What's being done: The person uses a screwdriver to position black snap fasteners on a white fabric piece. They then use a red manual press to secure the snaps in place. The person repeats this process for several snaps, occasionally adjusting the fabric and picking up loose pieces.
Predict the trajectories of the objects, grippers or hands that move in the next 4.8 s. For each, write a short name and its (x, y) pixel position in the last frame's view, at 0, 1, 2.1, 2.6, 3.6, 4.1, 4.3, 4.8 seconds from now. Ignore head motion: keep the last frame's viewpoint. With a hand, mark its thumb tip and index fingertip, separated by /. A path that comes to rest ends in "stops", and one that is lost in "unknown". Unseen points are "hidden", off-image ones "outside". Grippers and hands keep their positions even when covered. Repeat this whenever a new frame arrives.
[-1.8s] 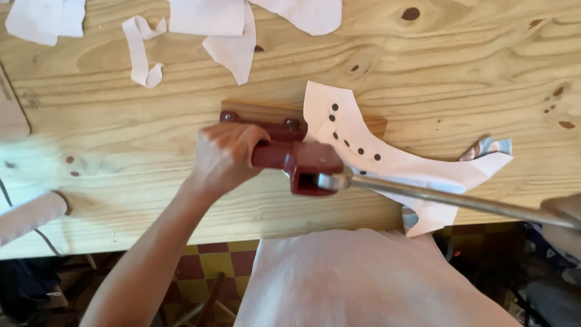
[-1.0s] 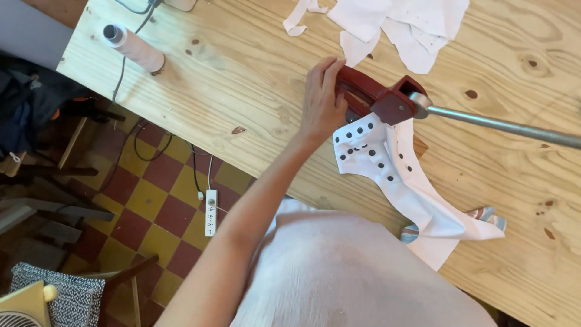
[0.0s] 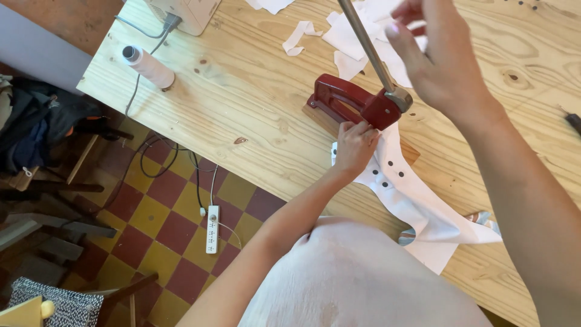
white fabric piece with black snaps: (410, 195) (524, 234) (490, 255) (476, 250) (514, 265) outside outside (487, 178)
left hand: (379, 132)/(380, 135) outside/(579, 272) (579, 252)/(561, 239) (526, 242)/(534, 243) outside outside outside (467, 136)/(456, 138)
right hand: (389, 30)/(393, 9) outside (554, 236)/(569, 248) (553, 256)/(566, 246) outside outside outside (514, 119)/(523, 116)

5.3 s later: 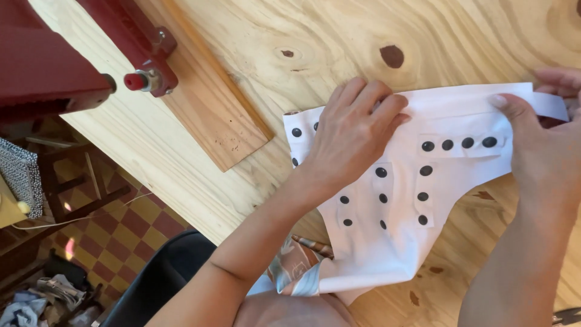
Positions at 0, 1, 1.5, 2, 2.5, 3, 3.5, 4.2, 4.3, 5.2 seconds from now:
white fabric piece with black snaps: (399, 186) (395, 188) (395, 185) (387, 180) (373, 174) (381, 183) (381, 182) (379, 183) (379, 183) (384, 183)
black-handled awl screwdriver: hidden hidden hidden hidden (494, 147) (507, 167) (482, 163) (475, 159) (474, 159) (437, 159)
left hand: (399, 104)/(391, 105) (380, 105)/(399, 103) (392, 105)/(395, 102) (331, 136)/(303, 108) (276, 136)/(259, 98) (408, 149)/(404, 114) (406, 145)/(395, 111) (405, 145)/(390, 113) (405, 144)/(391, 113) (377, 113)/(406, 113)
right hand: (498, 94)/(538, 75) (543, 84)/(537, 84) unknown

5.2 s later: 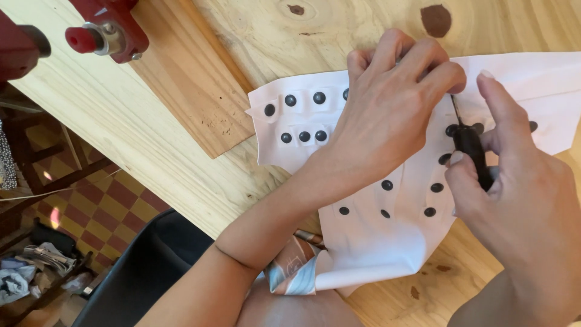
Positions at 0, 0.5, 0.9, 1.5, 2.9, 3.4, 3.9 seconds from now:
white fabric piece with black snaps: (409, 177) (408, 175) (408, 172) (399, 173) (386, 191) (407, 171) (407, 168)
black-handled awl screwdriver: (470, 150) (465, 152) (460, 154) (443, 136) (447, 140) (478, 177) outside
left hand: (407, 91)/(449, 92) (424, 79)/(447, 86) (416, 74)/(443, 86) (429, 75)/(434, 80) (441, 92)/(429, 103) (401, 82)/(442, 68) (425, 82)/(438, 61)
right hand: (465, 162)/(489, 83) (463, 162)/(461, 103) (463, 165)/(465, 112) (439, 135)/(453, 104) (444, 134)/(458, 96) (471, 184)/(527, 118) outside

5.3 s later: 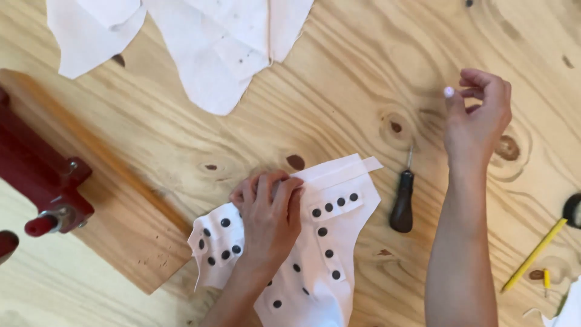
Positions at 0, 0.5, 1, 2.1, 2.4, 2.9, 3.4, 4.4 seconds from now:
white fabric piece with black snaps: (304, 245) (308, 226) (305, 248) (302, 262) (302, 262) (300, 257) stops
small black snap fastener: hidden outside hidden (308, 194) (307, 194) hidden hidden hidden
left hand: (295, 186)/(297, 184) (285, 188)/(296, 180) (285, 200)/(294, 179) (285, 197)/(293, 192) (288, 196)/(296, 191) (285, 194)/(293, 197) (280, 200)/(292, 193) (288, 194)/(296, 178)
right hand: (451, 92)/(465, 73) (487, 9)/(470, 4) (442, 71)/(443, 65) (314, 191)/(315, 190) (313, 189)/(317, 177) (314, 186)/(313, 201) (306, 193)/(316, 210) (310, 190)/(321, 194)

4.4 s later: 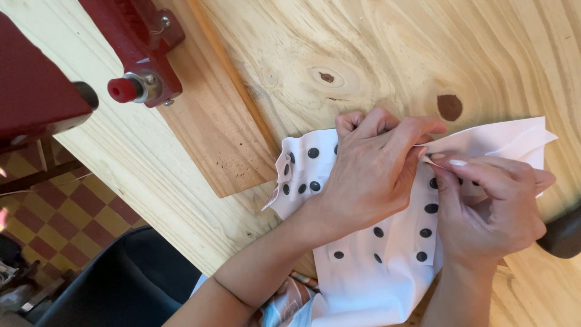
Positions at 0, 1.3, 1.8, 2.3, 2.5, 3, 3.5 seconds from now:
white fabric piece with black snaps: (395, 227) (395, 229) outside outside outside outside hidden
left hand: (412, 146)/(439, 130) (420, 147)/(436, 146) outside outside unknown
right hand: (438, 150)/(460, 164) (440, 151)/(463, 127) outside outside outside unknown

